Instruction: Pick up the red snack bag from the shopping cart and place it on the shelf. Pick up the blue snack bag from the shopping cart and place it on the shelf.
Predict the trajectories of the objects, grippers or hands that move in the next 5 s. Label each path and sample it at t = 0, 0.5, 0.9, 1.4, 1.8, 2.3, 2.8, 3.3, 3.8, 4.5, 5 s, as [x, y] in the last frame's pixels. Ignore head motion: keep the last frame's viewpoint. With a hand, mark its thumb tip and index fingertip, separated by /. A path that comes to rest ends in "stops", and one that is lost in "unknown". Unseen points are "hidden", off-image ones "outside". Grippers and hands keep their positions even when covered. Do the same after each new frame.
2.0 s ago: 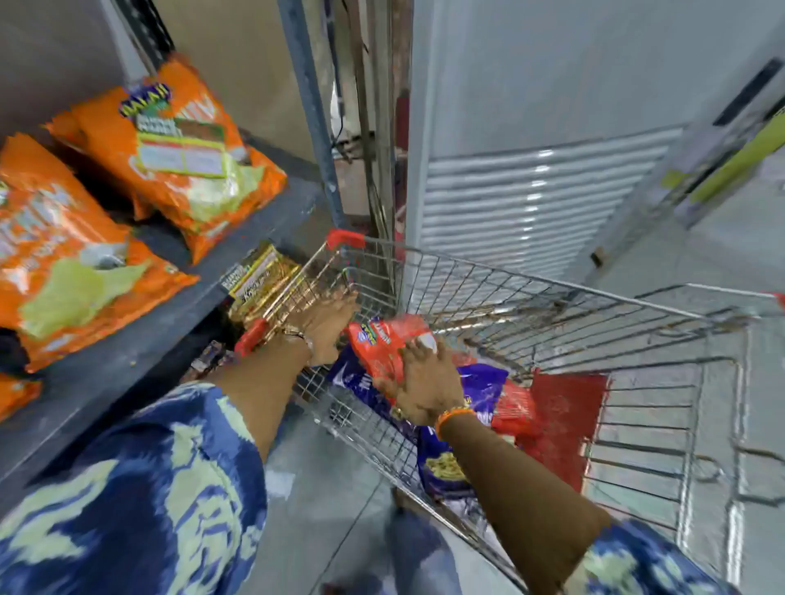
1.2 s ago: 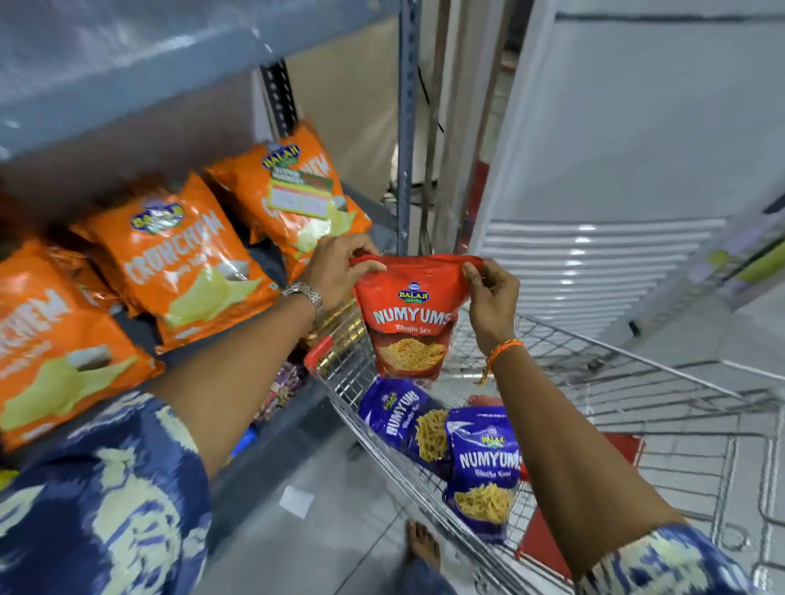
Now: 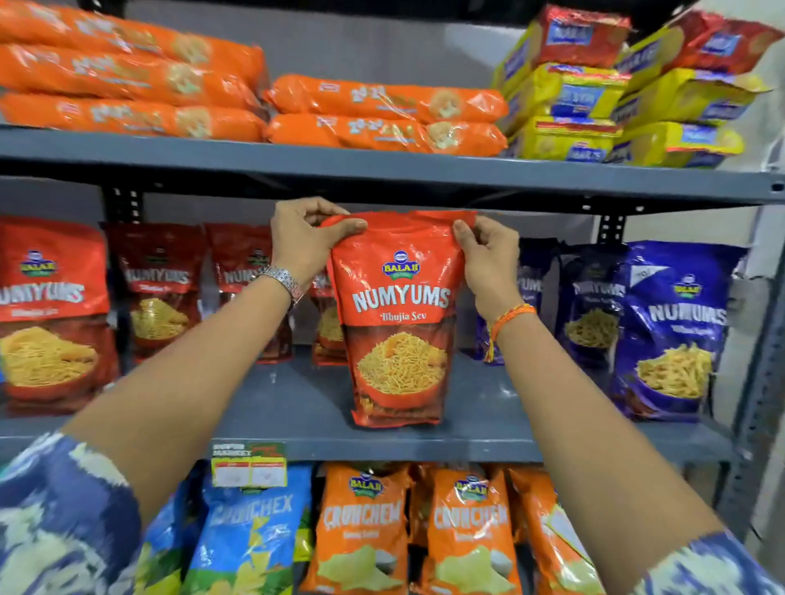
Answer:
red Numyums snack bag: [397, 319] [333, 314] [334, 312] [329, 307] stops
blue Numyums snack bag: outside outside outside outside outside outside outside outside [669, 524] [466, 310] [450, 319]
left hand: [368, 226]/[349, 222] [307, 234]/[293, 231] [308, 215]/[288, 213] [535, 370]/[525, 356] outside outside outside outside [602, 413]/[617, 421] [429, 242]/[433, 240] [412, 271]/[407, 278]
right hand: [457, 223]/[449, 235] [378, 241]/[378, 244] [393, 244]/[404, 239] [625, 383]/[627, 364] outside outside outside outside outside/[708, 555] [468, 351]/[490, 328] [455, 346]/[480, 328]

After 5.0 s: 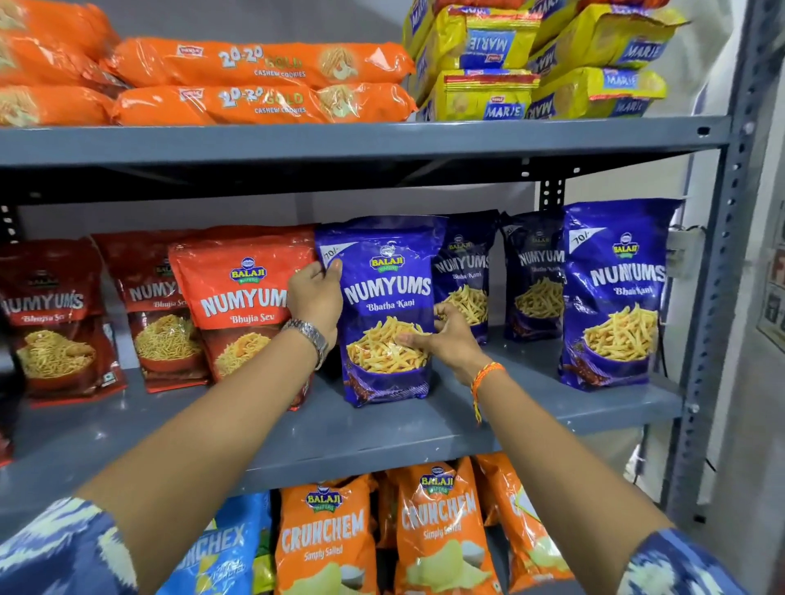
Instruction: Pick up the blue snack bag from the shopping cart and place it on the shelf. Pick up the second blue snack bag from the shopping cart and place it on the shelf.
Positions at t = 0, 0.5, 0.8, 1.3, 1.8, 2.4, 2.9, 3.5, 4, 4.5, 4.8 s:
blue Numyums snack bag: outside outside outside outside outside outside outside [583, 402] [492, 310] stops
left hand: [338, 263]/[336, 271] [448, 400]/[391, 371] outside/[571, 520] outside outside outside outside [555, 437]/[538, 404] [482, 336]/[470, 324] [480, 325]/[450, 320] [500, 367]/[452, 343]
right hand: [396, 339]/[424, 316] [551, 442]/[568, 393] outside outside outside outside outside [685, 245]/[692, 254] [560, 191]/[575, 195] [511, 377]/[547, 355] [659, 459]/[701, 447]

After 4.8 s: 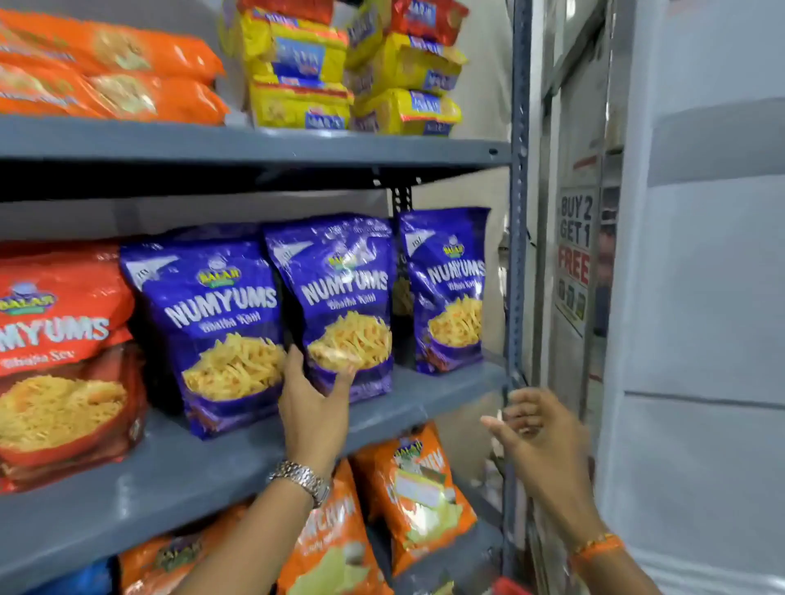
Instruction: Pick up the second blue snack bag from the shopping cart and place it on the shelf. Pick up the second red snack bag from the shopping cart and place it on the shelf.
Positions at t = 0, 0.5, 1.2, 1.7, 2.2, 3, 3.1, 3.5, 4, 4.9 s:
red Numyums snack bag: [55, 366] [55, 366] [55, 366] [55, 366] [55, 366] [55, 366] [55, 366] [55, 366] [38, 358] outside
red Numyums snack bag: outside outside outside outside [502, 545] outside outside outside outside outside
left hand: [350, 365]/[305, 348] outside outside outside outside/[464, 572] outside outside outside outside outside
right hand: [482, 421]/[508, 404] outside outside outside [584, 451]/[572, 444] outside outside outside [11, 474]/[132, 379] outside/[76, 409]

